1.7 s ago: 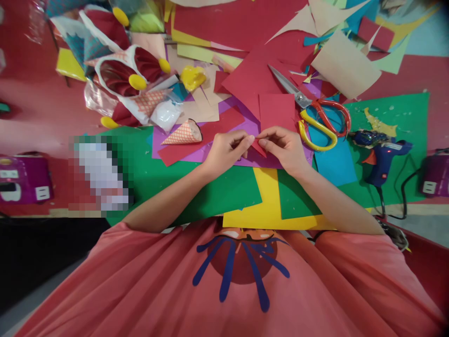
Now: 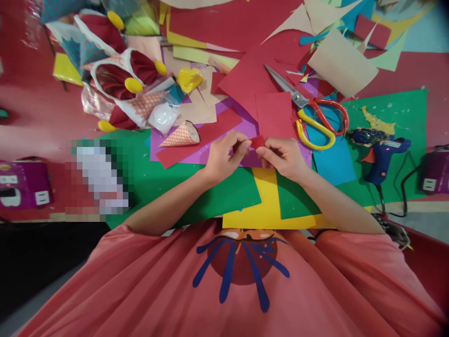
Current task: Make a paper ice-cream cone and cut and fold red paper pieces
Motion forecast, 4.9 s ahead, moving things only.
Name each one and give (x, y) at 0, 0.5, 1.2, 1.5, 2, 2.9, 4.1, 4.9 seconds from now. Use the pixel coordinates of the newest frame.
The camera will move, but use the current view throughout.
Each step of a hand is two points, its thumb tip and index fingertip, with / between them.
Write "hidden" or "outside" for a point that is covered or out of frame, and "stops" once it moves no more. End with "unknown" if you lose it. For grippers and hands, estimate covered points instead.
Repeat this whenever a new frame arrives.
small folded red paper piece: (257, 143) (256, 143) (231, 122) stops
red paper rectangle: (274, 116) (274, 116) (274, 116) (274, 128) (270, 156) (248, 161) (251, 159) (252, 156)
left hand: (252, 141)/(246, 149) (249, 140)/(242, 150) (230, 121)/(226, 121) (247, 144)/(257, 137) (263, 179)/(272, 169) (259, 176)/(257, 172) (256, 165)/(256, 162) (250, 189)/(252, 175)
right hand: (254, 154)/(267, 163) (255, 152)/(265, 161) (280, 121)/(283, 91) (277, 127)/(275, 96) (314, 113)/(300, 101) (277, 190)/(264, 174) (270, 185)/(256, 165) (254, 180)/(254, 157)

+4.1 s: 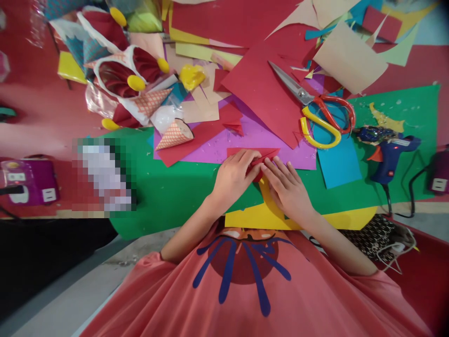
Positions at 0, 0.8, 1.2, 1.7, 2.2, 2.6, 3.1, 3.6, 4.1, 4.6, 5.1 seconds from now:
left hand: (259, 164)/(259, 160) (253, 188)/(254, 174) (257, 196)/(263, 167) (251, 199)/(260, 172) (253, 195)/(255, 163) (250, 188)/(253, 160) stops
right hand: (273, 184)/(259, 164) (257, 179)/(256, 156) (260, 179)/(259, 157) (266, 185)/(262, 168) (265, 183)/(260, 164) (262, 182)/(258, 163) (268, 182)/(262, 162) stops

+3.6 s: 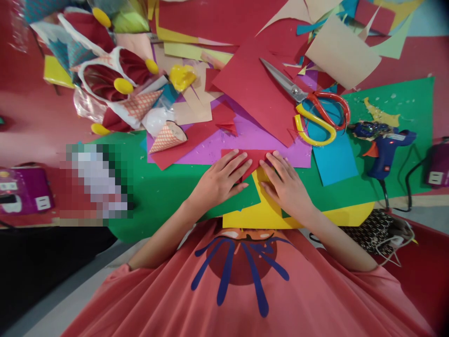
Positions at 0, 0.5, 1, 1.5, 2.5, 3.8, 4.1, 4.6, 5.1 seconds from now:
left hand: (248, 187)/(251, 162) (247, 185)/(250, 162) (247, 186)/(252, 162) (247, 185)/(251, 161) (246, 184)/(251, 160) (245, 182)/(250, 161) (238, 179)/(251, 162) stops
right hand: (264, 181)/(258, 162) (264, 181)/(258, 162) (263, 181)/(259, 162) (263, 181)/(259, 162) (263, 180)/(260, 161) (258, 187)/(253, 168) (246, 197)/(238, 183) (279, 168)/(274, 152) (257, 187)/(248, 176)

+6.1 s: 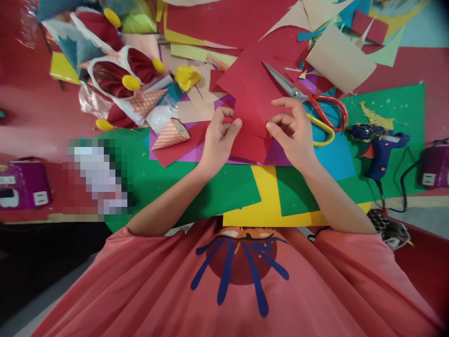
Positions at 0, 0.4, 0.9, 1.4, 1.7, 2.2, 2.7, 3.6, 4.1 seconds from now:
red paper rectangle: (251, 129) (250, 128) (256, 137) (261, 145) (259, 145) (255, 147) stops
left hand: (242, 119)/(240, 119) (241, 125)/(239, 102) (255, 148)/(254, 120) (259, 160)/(261, 126) (256, 155)/(258, 135) (255, 141)/(253, 134) (251, 135)/(252, 139) stops
right hand: (264, 123)/(270, 106) (263, 131)/(258, 133) (261, 142)/(258, 127) (264, 146)/(263, 129) (263, 147)/(260, 133) (260, 138)/(259, 136) (260, 138)/(261, 134) (259, 137)/(261, 134) (259, 134)/(261, 139)

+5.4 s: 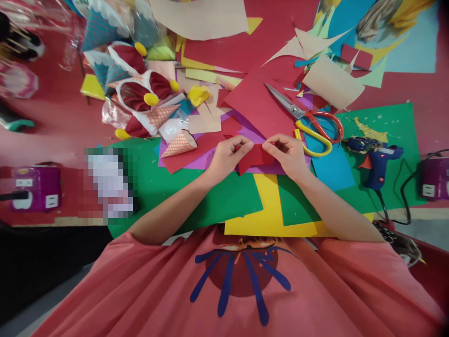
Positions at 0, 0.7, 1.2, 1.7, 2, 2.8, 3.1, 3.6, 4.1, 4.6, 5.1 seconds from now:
red paper rectangle: (255, 156) (256, 155) (254, 153) (256, 158) (259, 157) (259, 166) (256, 159) (260, 156) (252, 152) (265, 144) (268, 138)
left hand: (256, 141)/(250, 151) (253, 139)/(246, 151) (250, 137)/(244, 147) (256, 143)/(249, 150) (253, 140)/(244, 151) (254, 149)/(247, 157) (247, 139)/(241, 151) (245, 138)/(239, 148) (244, 135)/(235, 145) (251, 149)/(247, 133) (245, 154)/(254, 143)
right hand: (261, 144)/(263, 148) (266, 140)/(269, 152) (268, 138)/(271, 147) (263, 145)/(265, 152) (265, 144)/(268, 150) (264, 150)/(267, 155) (270, 142)/(274, 148) (272, 136)/(276, 144) (263, 162)/(252, 145) (276, 132)/(273, 138) (280, 126)/(281, 134)

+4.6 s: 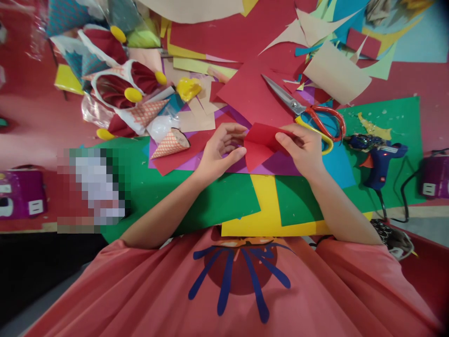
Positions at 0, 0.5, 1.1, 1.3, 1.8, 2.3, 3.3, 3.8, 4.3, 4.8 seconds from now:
red paper rectangle: (262, 144) (266, 137) (266, 136) (260, 141) (258, 135) (263, 143) (254, 146) (252, 145) (251, 143) (240, 149)
scissors with red and yellow handles: (303, 113) (303, 113) (303, 113) (303, 113) (303, 113) (303, 113) (301, 111) (301, 98) (423, 95) (330, 167)
left hand: (247, 150)/(243, 132) (241, 157)/(251, 143) (229, 162)/(250, 166) (256, 175)/(253, 154) (241, 146)/(225, 159) (232, 138)/(246, 125) (252, 153)/(252, 133) (251, 151)/(250, 129) (250, 150)/(249, 128) (239, 154)/(237, 132)
right hand: (275, 131)/(271, 137) (280, 125)/(280, 132) (278, 128)/(277, 132) (272, 134)/(272, 138) (286, 121)/(282, 130) (281, 125)/(280, 129) (306, 132)/(303, 105) (302, 121)/(301, 94) (420, 91)/(366, 83) (316, 179)/(324, 166)

